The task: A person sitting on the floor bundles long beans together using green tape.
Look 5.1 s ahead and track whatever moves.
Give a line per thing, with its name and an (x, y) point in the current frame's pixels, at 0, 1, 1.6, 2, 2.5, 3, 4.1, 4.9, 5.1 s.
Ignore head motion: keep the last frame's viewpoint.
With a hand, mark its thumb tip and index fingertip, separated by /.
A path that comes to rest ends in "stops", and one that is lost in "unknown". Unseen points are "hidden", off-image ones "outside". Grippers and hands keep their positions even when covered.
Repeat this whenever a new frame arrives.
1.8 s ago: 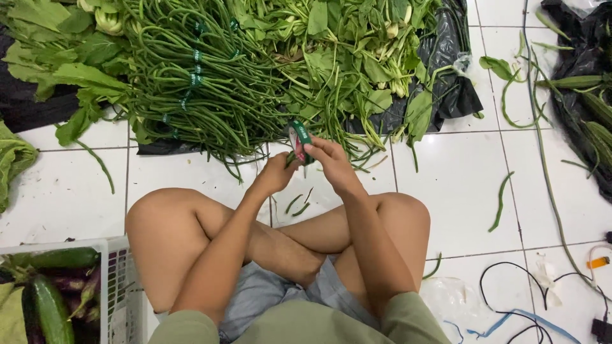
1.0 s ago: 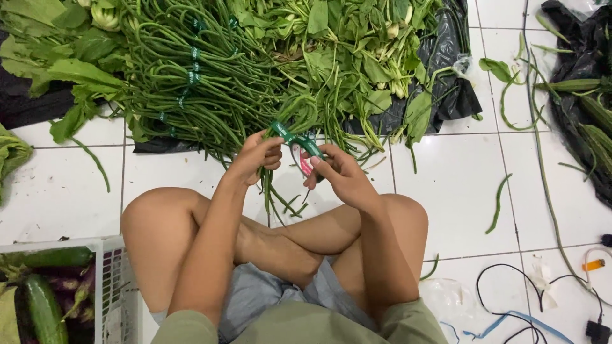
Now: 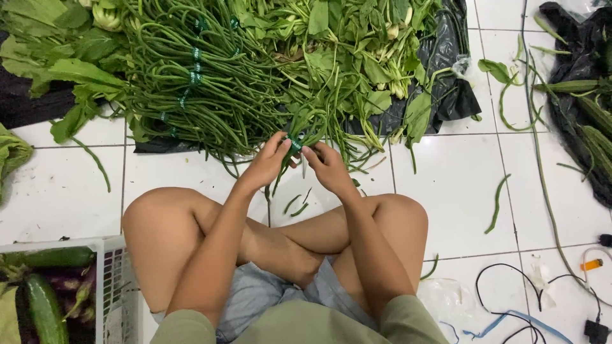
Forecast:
roll of green tape: (299, 149) (304, 152) (298, 148) (289, 141) (289, 144) (288, 142) (296, 134) (305, 140) (306, 141)
black-handled scissors: (304, 166) (304, 166) (304, 166) (304, 166) (306, 157) (318, 165) (290, 176) (296, 171) (296, 170)
bundle of long beans: (291, 143) (289, 144) (283, 145) (268, 138) (265, 136) (268, 138) (272, 134) (280, 139) (281, 140)
left hand: (297, 139)/(294, 134) (292, 144)/(285, 143) (284, 141)/(279, 145) (268, 135)/(261, 137) (265, 131)/(255, 132) (271, 134)/(259, 137) (274, 131)/(263, 135) (281, 134)/(271, 136) (281, 134)/(270, 136)
right hand: (309, 150)/(306, 154) (303, 154)/(303, 147) (303, 147)/(298, 142) (315, 154)/(310, 148) (320, 157)/(311, 151) (327, 171)/(332, 167) (295, 172)/(294, 194) (299, 167)/(294, 187) (300, 166)/(294, 187)

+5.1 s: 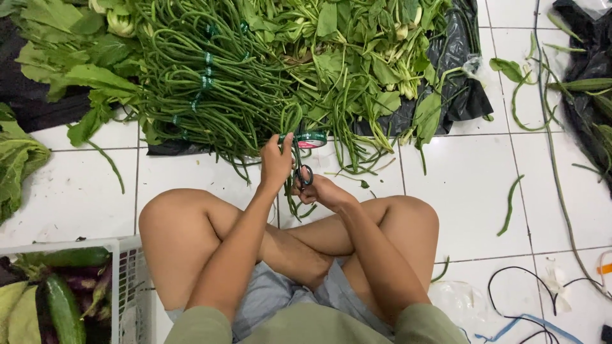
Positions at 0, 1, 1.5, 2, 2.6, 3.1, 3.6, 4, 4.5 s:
roll of green tape: (311, 140) (302, 176) stops
black-handled scissors: (301, 168) (305, 174) (317, 191) stops
bundle of long beans: (286, 140) (272, 130) (261, 134) (271, 131) (212, 59) (200, 57) stops
left hand: (286, 134)/(276, 136) (281, 127)/(278, 133) (269, 123)/(282, 127) (288, 118)/(297, 126) (248, 112)/(246, 115) (261, 117)/(258, 117) (300, 134)/(299, 135) (304, 136)/(304, 138) (313, 146)/(309, 125)
right hand: (305, 165)/(299, 186) (299, 170)/(305, 189) (322, 171)/(328, 174) (281, 136)/(296, 127) (232, 80)/(216, 49) (294, 120)/(314, 80) (333, 160)/(340, 155) (334, 160)/(340, 161) (350, 133)/(346, 132)

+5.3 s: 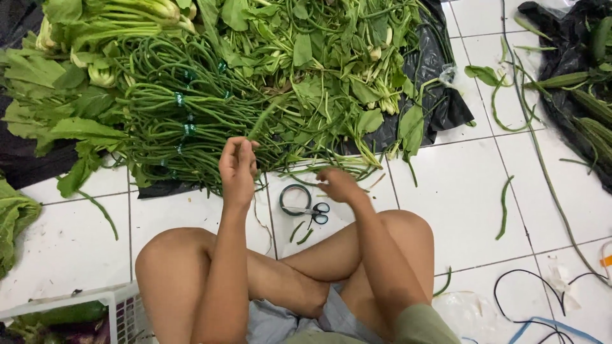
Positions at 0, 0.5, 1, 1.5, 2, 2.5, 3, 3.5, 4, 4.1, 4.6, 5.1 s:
bundle of long beans: (254, 132) (252, 137) (269, 146) (289, 151) (275, 143) (263, 143) (259, 149) (284, 164) (274, 162) (275, 161) (275, 158) (299, 178)
left hand: (243, 142)/(257, 145) (248, 147)/(262, 143) (262, 145)/(277, 144) (279, 152)/(298, 160) (267, 152)/(279, 158) (257, 150)/(270, 158) (267, 160)/(267, 154) (276, 159)/(294, 169) (270, 154)/(275, 173) (269, 154)/(274, 173) (273, 156)/(270, 178) (297, 182)/(287, 201)
right hand: (320, 186)/(320, 182) (314, 175)/(316, 172) (362, 152)/(354, 153) (336, 141)/(330, 147) (328, 159)/(336, 152) (345, 137)/(336, 140) (359, 153)/(343, 152) (345, 157)/(326, 165) (348, 139)/(336, 142) (348, 140)/(337, 142) (321, 155)/(319, 139) (287, 174)/(318, 128)

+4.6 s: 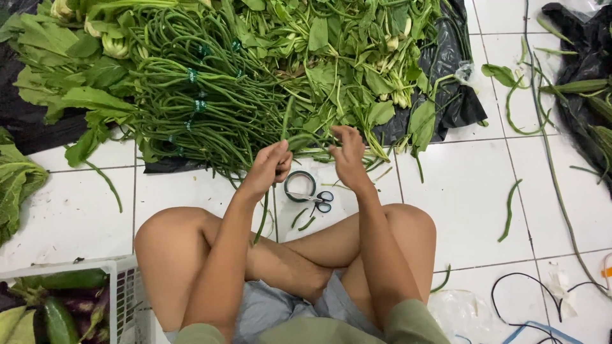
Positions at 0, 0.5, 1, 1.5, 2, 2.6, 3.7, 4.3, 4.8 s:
bundle of long beans: (285, 143) (308, 165) (267, 131) (306, 127) (307, 104) (290, 140) (278, 135) (283, 135) (290, 138)
left hand: (282, 141)/(278, 163) (305, 169)/(294, 187) (256, 139)/(251, 155) (289, 145)/(284, 150) (281, 138)/(284, 158) (314, 164)/(295, 156) (294, 150)/(280, 152) (301, 155)/(280, 154) (309, 158)/(287, 158)
right hand: (331, 145)/(330, 128) (295, 161)/(331, 117) (317, 158)/(324, 171) (384, 130)/(377, 155) (360, 131)/(345, 150) (298, 179)/(294, 181) (360, 122)/(367, 116) (331, 145)/(329, 136) (334, 139)/(331, 130)

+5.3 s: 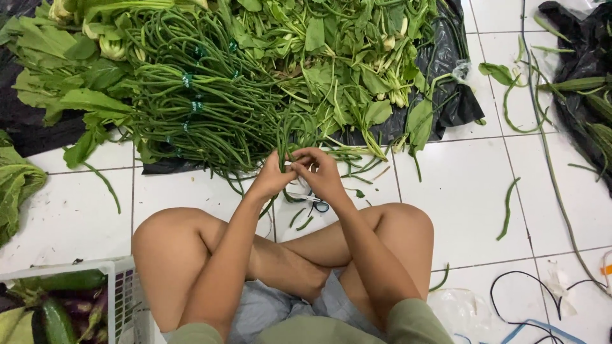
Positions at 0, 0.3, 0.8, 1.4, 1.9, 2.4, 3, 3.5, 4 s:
bundle of long beans: (288, 145) (289, 142) (289, 135) (296, 129) (305, 118) (293, 125) (294, 128) (295, 137) (297, 143)
left hand: (304, 163)/(294, 160) (293, 162)/(293, 155) (284, 142)/(290, 149) (284, 141)/(294, 150) (281, 142)/(289, 158) (268, 136)/(278, 149) (277, 142)/(276, 140) (286, 149)/(296, 146) (290, 149)/(292, 153)
right hand: (291, 165)/(292, 154) (292, 170)/(293, 157) (285, 178)/(283, 167) (305, 151)/(296, 164) (325, 138)/(312, 136) (292, 174)/(299, 189) (302, 150)/(295, 155) (296, 155)/(292, 145) (300, 161)/(294, 152)

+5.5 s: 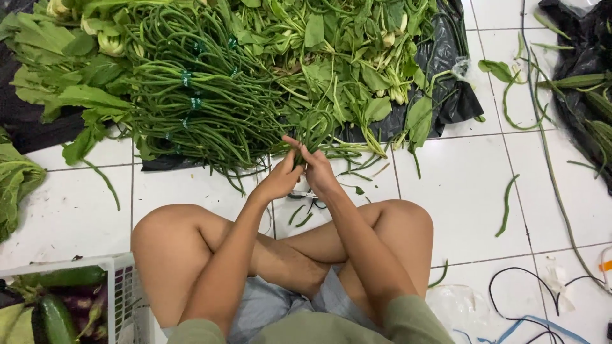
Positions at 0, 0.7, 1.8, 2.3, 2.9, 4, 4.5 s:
roll of green tape: hidden (294, 184) (301, 151) (301, 146) (295, 144) (302, 154) (303, 165)
bundle of long beans: (305, 144) (265, 146) (260, 146) (265, 146) (263, 149) (266, 147) (274, 150)
left hand: (300, 168)/(298, 148) (273, 142)/(265, 161) (268, 138)/(279, 148) (280, 138)/(269, 164) (269, 138)/(280, 150) (277, 141)/(281, 154) (286, 150)/(283, 165)
right hand: (302, 143)/(289, 136) (304, 175)/(307, 168) (318, 152)/(322, 148) (317, 154)/(322, 153) (316, 145)/(320, 139) (317, 146)/(316, 137) (308, 158)/(307, 147)

